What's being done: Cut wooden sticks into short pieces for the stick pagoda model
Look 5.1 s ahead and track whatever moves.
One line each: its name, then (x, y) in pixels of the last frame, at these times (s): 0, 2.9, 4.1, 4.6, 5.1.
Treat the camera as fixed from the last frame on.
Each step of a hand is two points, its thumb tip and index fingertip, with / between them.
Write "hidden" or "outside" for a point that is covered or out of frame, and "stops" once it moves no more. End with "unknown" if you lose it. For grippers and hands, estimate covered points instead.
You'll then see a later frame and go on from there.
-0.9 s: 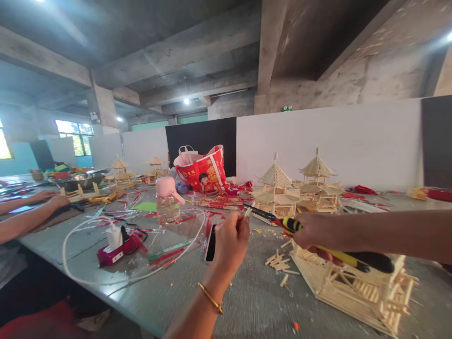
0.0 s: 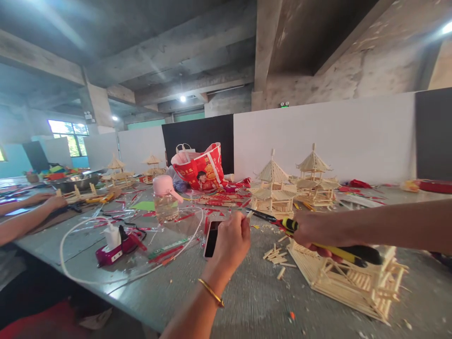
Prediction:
yellow and black cutting pliers: (291, 226) hidden hidden hidden outside
long wooden stick: hidden hidden (272, 229) (272, 228) (305, 208)
left hand: (246, 220)/(247, 229) (258, 228)/(256, 231) (262, 231)/(260, 232) (255, 228)/(255, 230) (300, 248)/(290, 250)

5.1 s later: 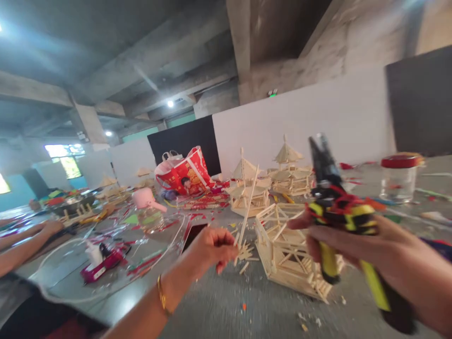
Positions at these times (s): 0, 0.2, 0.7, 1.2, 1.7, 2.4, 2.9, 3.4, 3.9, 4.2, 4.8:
yellow and black cutting pliers: (340, 215) (315, 192) (266, 202) (281, 200) (280, 201) (280, 201) (290, 193) (292, 194) (244, 261) (243, 267) (237, 276)
long wooden stick: (247, 213) (243, 231) (245, 246) (257, 231) (256, 232) (256, 235) (219, 211) (205, 203) (200, 200) (211, 208) (212, 216)
left hand: (238, 251)/(232, 254) (238, 264)/(231, 268) (246, 275)/(243, 283) (254, 275)/(259, 279) (255, 273)/(258, 279) (256, 272)/(259, 279) (223, 242)/(226, 249) (212, 231)/(215, 237) (192, 240)/(194, 245) (195, 251)/(197, 259) (184, 256)/(189, 267)
right hand: (315, 225)/(311, 229) (282, 203)/(280, 203) (244, 217)/(250, 217) (256, 217)/(263, 216) (257, 217)/(263, 215) (259, 217)/(264, 216) (267, 205)/(269, 199) (269, 206)/(270, 199) (241, 273)/(243, 273) (241, 277)/(240, 273) (240, 288)/(229, 278)

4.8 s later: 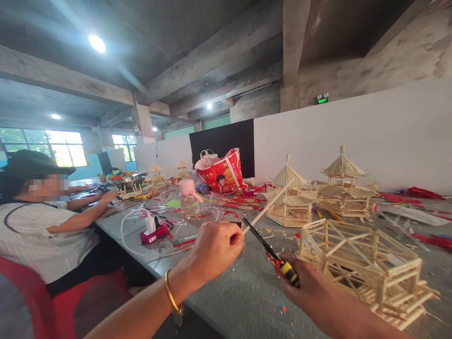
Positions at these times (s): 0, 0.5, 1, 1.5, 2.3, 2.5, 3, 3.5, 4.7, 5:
yellow and black cutting pliers: (285, 269) (280, 280) (277, 281) (282, 276) (282, 276) (282, 277) (279, 271) (283, 268) (283, 260) (281, 264)
long wooden stick: (267, 207) (261, 226) (258, 231) (264, 219) (270, 222) (269, 222) (271, 223) (273, 221) (270, 217) (267, 223)
left hand: (238, 236)/(241, 246) (239, 248)/(238, 257) (240, 246)/(238, 253) (242, 240)/(239, 245) (237, 239)/(234, 247) (239, 242)/(235, 249) (241, 237)/(239, 244) (250, 234)/(246, 241) (251, 229)/(249, 233) (248, 236)/(247, 239)
right hand: (289, 280)/(274, 269) (284, 304)/(283, 304) (279, 304)/(276, 301) (285, 300)/(281, 296) (286, 293)/(282, 290) (284, 292)/(280, 291) (282, 289)/(277, 284) (286, 291)/(279, 283) (285, 283)/(275, 279) (286, 288)/(275, 286)

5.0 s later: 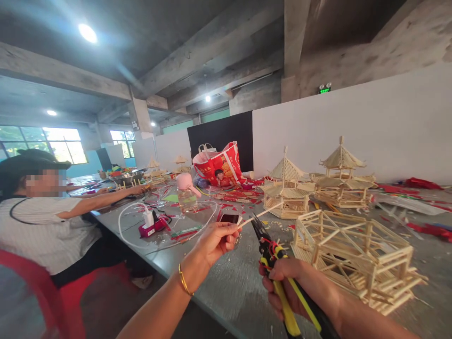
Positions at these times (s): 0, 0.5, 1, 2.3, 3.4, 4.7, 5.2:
yellow and black cutting pliers: (273, 254) (290, 230) (290, 239) (344, 200) (336, 199) (330, 203) (290, 242)
long wooden stick: (261, 215) (262, 217) (245, 193) (266, 228) (308, 227) (277, 226) (242, 207)
left hand: (241, 228)/(241, 231) (257, 220)/(257, 225) (248, 198)/(247, 201) (263, 233)/(263, 232) (305, 259)/(303, 265) (277, 248)/(274, 252) (243, 232)/(240, 234)
right hand: (276, 276)/(266, 275) (290, 251)/(280, 247) (289, 260)/(289, 263) (316, 213)/(313, 216) (307, 211)/(315, 214) (310, 215)/(306, 214) (278, 255)/(281, 262)

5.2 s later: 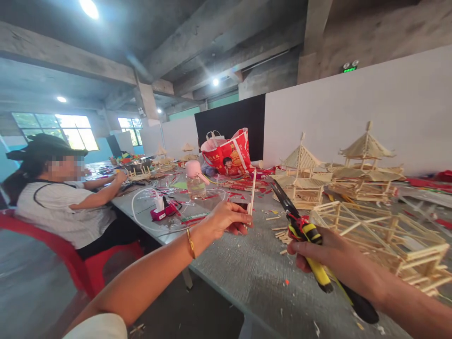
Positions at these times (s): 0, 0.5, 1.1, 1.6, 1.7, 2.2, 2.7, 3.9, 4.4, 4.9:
yellow and black cutting pliers: (304, 231) (293, 246) (294, 245) (287, 250) (287, 248) (288, 249) (293, 239) stops
long wooden stick: (253, 194) (262, 197) (269, 200) (268, 203) (267, 205) (267, 205) (277, 199) (277, 199) (278, 198) (270, 196)
left hand: (254, 219)/(250, 221) (252, 221)/(248, 224) (255, 223)/(251, 228) (250, 223)/(246, 228) (250, 224)/(246, 229) (253, 221)/(249, 224) (255, 209)/(254, 217) (257, 207)/(257, 215) (255, 208)/(255, 216) (253, 207)/(254, 217)
right hand: (291, 243)/(293, 249) (292, 252)/(286, 250) (297, 256)/(293, 258) (289, 259)/(279, 254) (291, 261)/(283, 259) (290, 263)/(280, 258) (292, 256)/(289, 254) (292, 257)/(292, 256) (292, 255)/(287, 253) (289, 257)/(290, 256)

